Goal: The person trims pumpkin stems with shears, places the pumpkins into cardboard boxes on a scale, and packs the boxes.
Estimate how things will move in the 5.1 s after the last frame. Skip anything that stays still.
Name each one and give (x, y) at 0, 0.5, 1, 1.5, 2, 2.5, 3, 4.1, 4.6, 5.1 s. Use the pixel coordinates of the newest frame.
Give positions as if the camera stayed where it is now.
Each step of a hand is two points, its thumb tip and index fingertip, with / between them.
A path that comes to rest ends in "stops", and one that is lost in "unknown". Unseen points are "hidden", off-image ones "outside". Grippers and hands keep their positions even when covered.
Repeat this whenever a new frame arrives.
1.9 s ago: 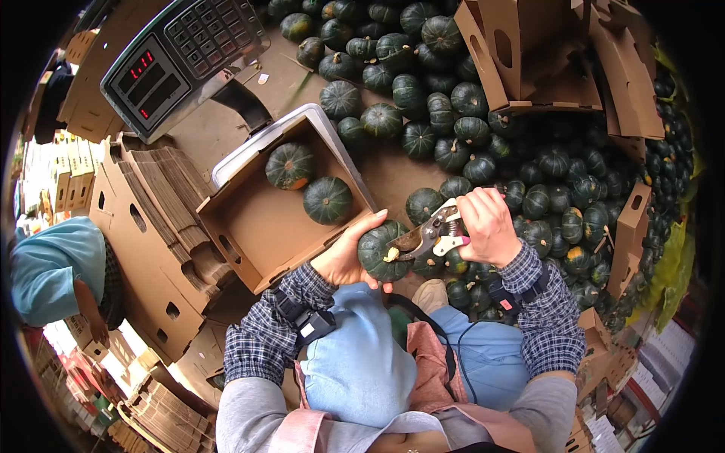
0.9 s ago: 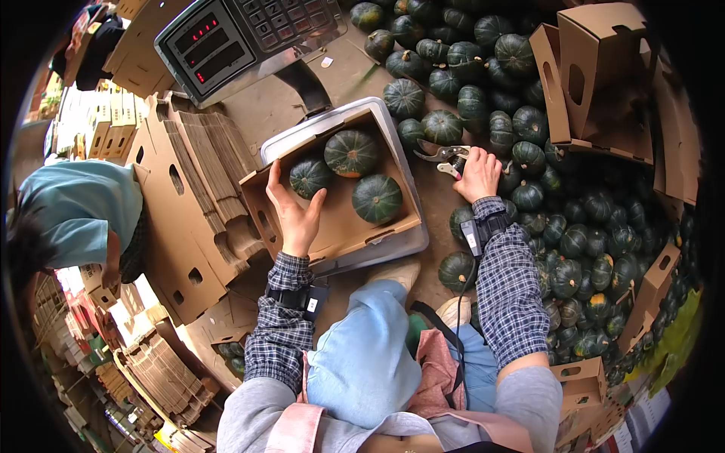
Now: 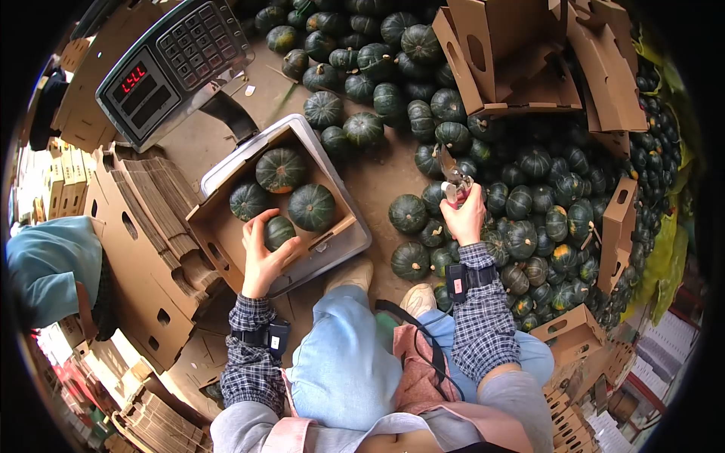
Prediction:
pink-handled pruning shears: (455, 181) (435, 128) (403, 185) (376, 227) (386, 218) (413, 163) (391, 135) (405, 226) (412, 221) (439, 222)
round green pumpkin: hidden hidden (372, 215) (332, 233) (327, 230) (223, 215) (216, 221) stops
green pumpkin with yellowish patch: (364, 129) (364, 129) (364, 129) (364, 129) (364, 129) (364, 129) (362, 127) (331, 225) (352, 233) (353, 242)
left hand: (294, 240)/(274, 211) (284, 231)/(262, 225) (293, 196)/(337, 185) (296, 200)/(331, 206) (280, 200)/(320, 199) (234, 222)/(211, 195) (247, 214)/(229, 196) (290, 204)/(347, 196) (318, 200)/(369, 200) (344, 221)/(359, 200)
right hand: (443, 200)/(462, 190) (452, 145)/(453, 121) (388, 223)/(388, 188) (389, 252)/(392, 204) (405, 224)/(403, 209) (408, 184)/(424, 169) (365, 127)/(374, 139) (401, 249)/(420, 211) (418, 233)/(428, 208) (422, 234)/(432, 227)

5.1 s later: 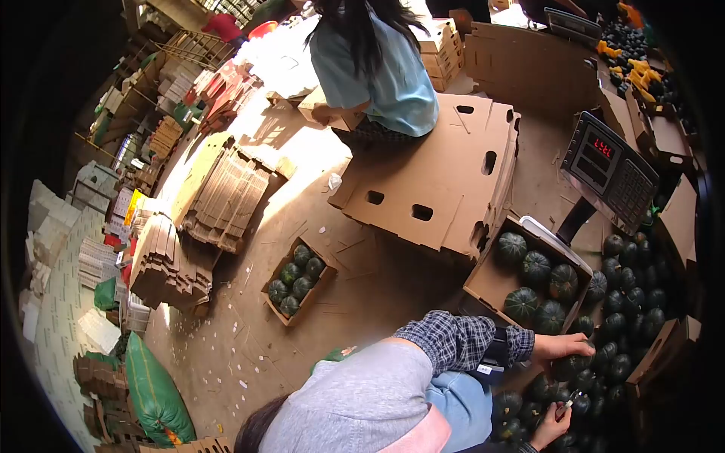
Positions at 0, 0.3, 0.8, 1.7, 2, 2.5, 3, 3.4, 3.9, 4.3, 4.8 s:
pink-handled pruning shears: (565, 405) (566, 427) (564, 439) outside (539, 407) (543, 374) (551, 432) outside (519, 419) stops
small dark green pumpkin: (535, 268) (535, 268) (535, 268) (535, 268) (535, 268) (535, 268) (535, 268) (535, 268) (535, 269) (560, 319) hidden
green pumpkin with yellowish patch: (572, 360) (498, 280) (508, 279) (501, 277) (528, 307) (531, 338) (547, 378) (503, 280) stops
left hand: (592, 349)/(588, 350) (501, 299)/(526, 266) (490, 330)/(485, 324) (492, 299)/(516, 269) (529, 280)/(541, 299) (534, 296)/(547, 337) (554, 379)/(564, 366) (500, 296)/(516, 270) (531, 280)/(550, 256) (551, 337)/(575, 306) (528, 393)/(552, 386)
right hand: (555, 400)/(558, 404) (554, 421)/(560, 420) (560, 432)/(560, 426) outside (517, 416)/(555, 407) (526, 396)/(562, 381) (537, 430)/(545, 426) (525, 447)/(519, 447) (503, 426)/(526, 433) (550, 403)/(550, 403) (581, 427)/(576, 437)

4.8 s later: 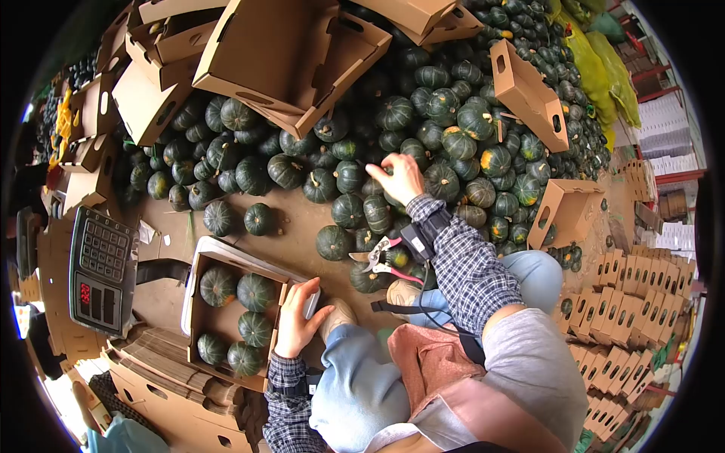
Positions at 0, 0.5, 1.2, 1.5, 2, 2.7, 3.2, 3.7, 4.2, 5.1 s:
pale-striped green pumpkin: hidden (388, 113) (305, 291) (304, 309) (268, 392) (390, 205) (420, 149) (414, 155) (401, 159) (441, 208)
dark green pumpkin: hidden hidden (447, 99) (361, 165) (219, 317) (225, 312) stops
left hand: (332, 308)/(317, 279) (339, 304)/(325, 275) (291, 304)/(295, 262) (299, 319)/(296, 276) (263, 395)/(264, 362) (283, 343)/(310, 341) (270, 319)/(300, 308) (277, 321)/(288, 321) (324, 337)/(326, 349) (377, 451)/(374, 442)
right hand: (369, 169)/(385, 163) (378, 114)/(400, 107) (422, 113)/(440, 83) (370, 164)/(340, 148) (213, 327)/(205, 304) (396, 192)/(386, 197) (419, 135)/(419, 139) (407, 149)/(416, 144) (386, 160)/(408, 137) (461, 326)/(454, 311)

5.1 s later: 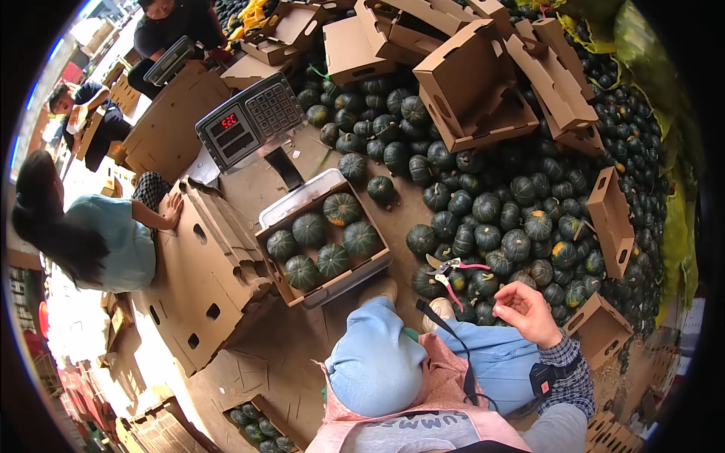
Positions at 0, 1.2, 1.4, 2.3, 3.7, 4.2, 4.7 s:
large grey-green ribbed pumpkin: (352, 168) (352, 168) (352, 168) (352, 168) (352, 168) (355, 173) (396, 160)
left hand: (327, 417)/(327, 413) (406, 335)/(381, 323) (404, 355)/(382, 336) (376, 379)/(361, 365) (307, 285)/(358, 270) (328, 245)/(319, 236) (341, 268)/(335, 242)
right hand: (497, 311)/(496, 299) (492, 339)/(492, 326) (490, 337)/(491, 325) (512, 367)/(516, 352) (389, 205)/(388, 190) (353, 173)/(347, 166) (419, 156)/(383, 150)

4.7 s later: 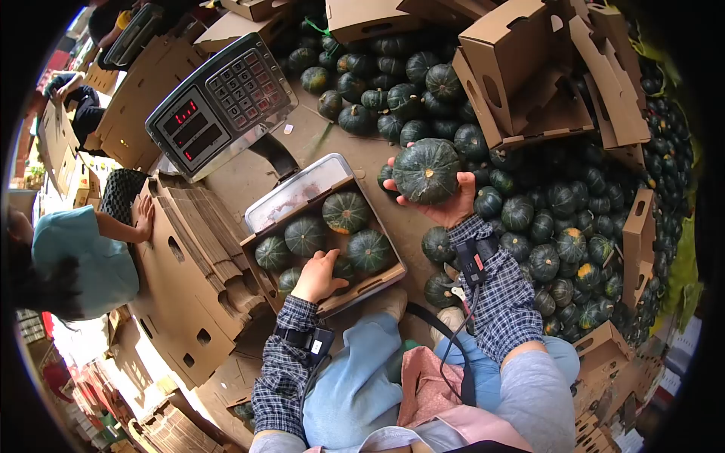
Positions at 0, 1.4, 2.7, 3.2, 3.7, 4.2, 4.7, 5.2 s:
open cardboard box: (324, 249) (324, 249) (339, 277) (329, 252) (331, 247) stops
small ribbed green pumpkin: (339, 268) (496, 265) (509, 272) (506, 273) (497, 271) (493, 273) (509, 248) hidden
large grey-green ribbed pumpkin: (427, 171) (336, 292) (336, 292) (336, 292) (336, 292) (341, 266) (342, 255) (337, 259)
left hand: (344, 284)/(337, 251) (357, 314)/(368, 319) (365, 329)/(353, 309) (386, 310)/(373, 301) (385, 309)/(369, 310) (355, 280)/(346, 255) (355, 269)/(339, 236) (310, 289)/(305, 280)
right hand: (461, 170)/(408, 147) (506, 258)/(494, 260) (515, 269)/(509, 270) (512, 273)/(512, 270) (494, 274)/(503, 263) (489, 276)/(505, 265) (502, 260)/(515, 239) (508, 234)/(518, 219)

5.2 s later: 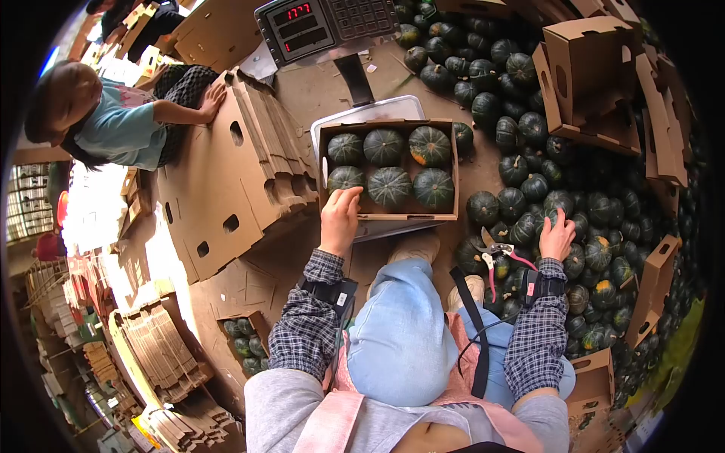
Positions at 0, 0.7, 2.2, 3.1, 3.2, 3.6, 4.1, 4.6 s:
small ribbed green pumpkin: hidden hidden hidden hidden hidden hidden (553, 216) (534, 212)
large grey-green ribbed pumpkin: (389, 187) (389, 187) (389, 187) (499, 208) (544, 222) (591, 232) (583, 225) (583, 225)
left hand: (360, 198)/(358, 188) (319, 208)/(330, 202) (336, 221)/(330, 238) (471, 247)/(499, 205) (466, 237)/(499, 216) (470, 230)/(460, 220) (455, 240)/(450, 231) (411, 251)/(408, 238)
right hand: (547, 219)/(559, 209) (447, 169)/(446, 164) (512, 159)/(512, 156) (482, 221)/(501, 200) (542, 225)/(551, 216) (574, 213)/(591, 208) (539, 222)/(561, 209) (531, 201)/(540, 199)

